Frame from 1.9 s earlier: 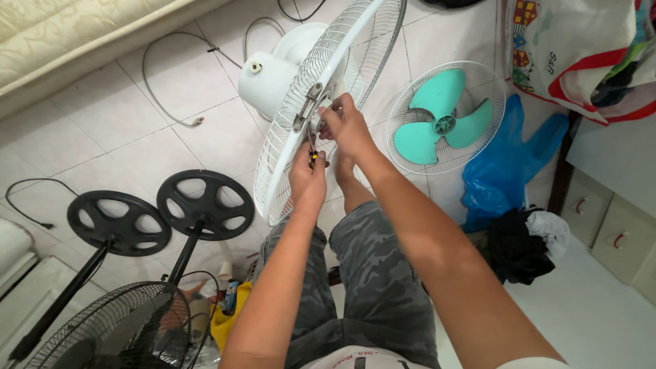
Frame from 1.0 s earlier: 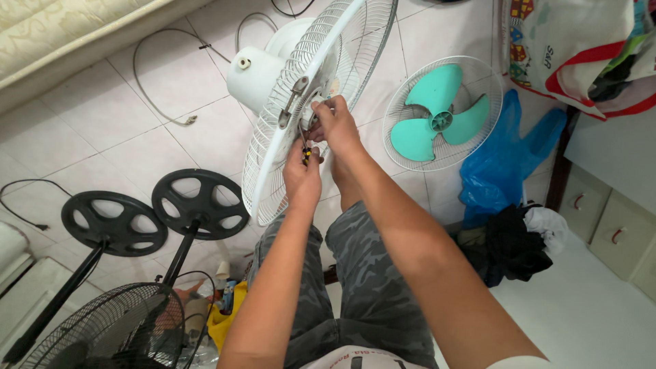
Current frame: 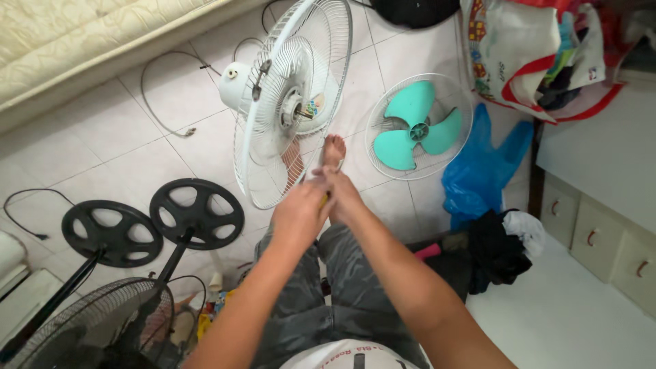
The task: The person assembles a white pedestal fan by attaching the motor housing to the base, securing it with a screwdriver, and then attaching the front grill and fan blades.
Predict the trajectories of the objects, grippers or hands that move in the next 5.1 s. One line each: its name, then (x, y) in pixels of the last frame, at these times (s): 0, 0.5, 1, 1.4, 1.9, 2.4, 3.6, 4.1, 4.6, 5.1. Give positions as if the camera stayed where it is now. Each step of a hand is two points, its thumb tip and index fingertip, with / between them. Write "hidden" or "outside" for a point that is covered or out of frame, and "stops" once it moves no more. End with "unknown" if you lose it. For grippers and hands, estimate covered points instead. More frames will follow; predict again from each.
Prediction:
white pedestal fan with rear grill: (277, 97) (284, 100) (295, 119) (291, 120) (304, 110) (313, 135) (342, 140) (341, 133) (321, 133) (334, 137)
yellow and black screwdriver: (326, 195) (339, 210) (337, 201) (357, 178) hidden hidden hidden hidden hidden (343, 236)
left hand: (327, 196)/(324, 184) (288, 130)/(279, 98) (305, 180)/(313, 160) (318, 190)/(304, 161) (306, 128)/(299, 114) (355, 192)/(322, 147) (356, 146)/(347, 157) (354, 149)/(334, 156) (325, 142)/(305, 146) (321, 226)/(322, 183)
right hand: (327, 169)/(316, 174) (333, 178)/(323, 182) (336, 168)/(326, 174) (368, 148)/(348, 145) (344, 168)/(343, 161) (335, 219)/(338, 218) (342, 210)/(340, 210) (332, 212)/(330, 213) (292, 210)/(293, 194) (350, 205)/(344, 195)

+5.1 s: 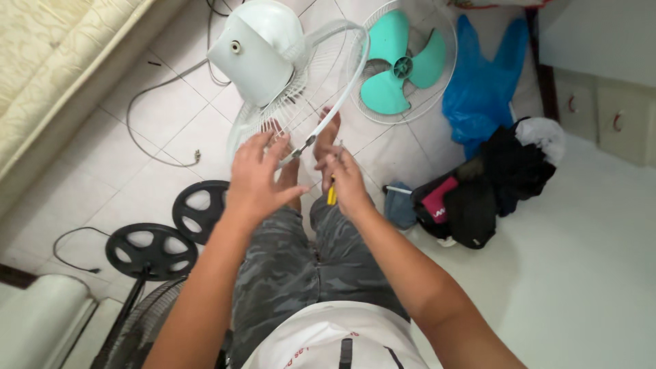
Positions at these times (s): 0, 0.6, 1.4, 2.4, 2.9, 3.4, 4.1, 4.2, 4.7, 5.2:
white pedestal fan with rear grill: (280, 84) (300, 69) (296, 60) (296, 60) (296, 60) (295, 96) stops
yellow and black screwdriver: (332, 190) (327, 163) (335, 151) (338, 140) (321, 130) (320, 99) (320, 128) hidden hidden hidden
teal three-blade fan propeller: (403, 68) (403, 68) (403, 68) (405, 67) (386, 107) (367, 113) (368, 113) (368, 114) (368, 111) (349, 101)
left hand: (298, 181)/(281, 136) (291, 144)/(280, 103) (340, 160)/(332, 136) (341, 142)/(342, 136) (310, 105)/(309, 105) (303, 73)/(308, 73) (314, 96)/(312, 100) (339, 142)/(328, 128) (337, 162)/(337, 151) (317, 157)/(317, 146)
right hand: (330, 156)/(323, 148) (321, 130)/(320, 114) (335, 146)/(333, 140) (398, 98)/(402, 90) (380, 142)/(381, 138) (365, 150)/(365, 143) (366, 149)/(367, 140) (369, 152)/(367, 145) (367, 140)/(354, 142) (342, 109)/(341, 100)

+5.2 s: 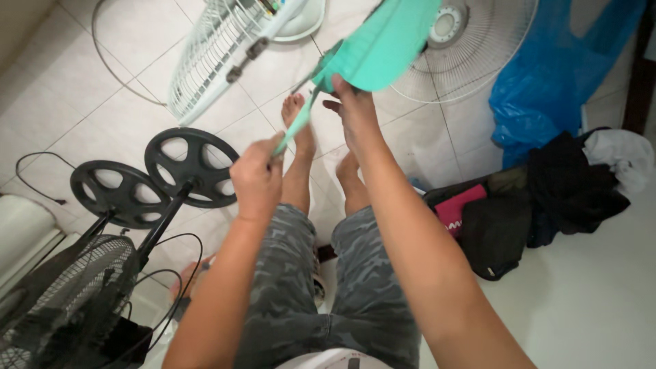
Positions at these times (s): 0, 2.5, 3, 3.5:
white pedestal fan with rear grill: (228, 43) (269, 38) (280, 36) (280, 36)
teal three-blade fan propeller: (336, 68) (300, 35) stops
left hand: (278, 151)/(280, 134) outside (302, 172)/(295, 147) (325, 115)/(323, 100)
right hand: (337, 79)/(342, 65) (295, 62)/(300, 45) (328, 106)/(326, 90) (329, 117)/(322, 101)

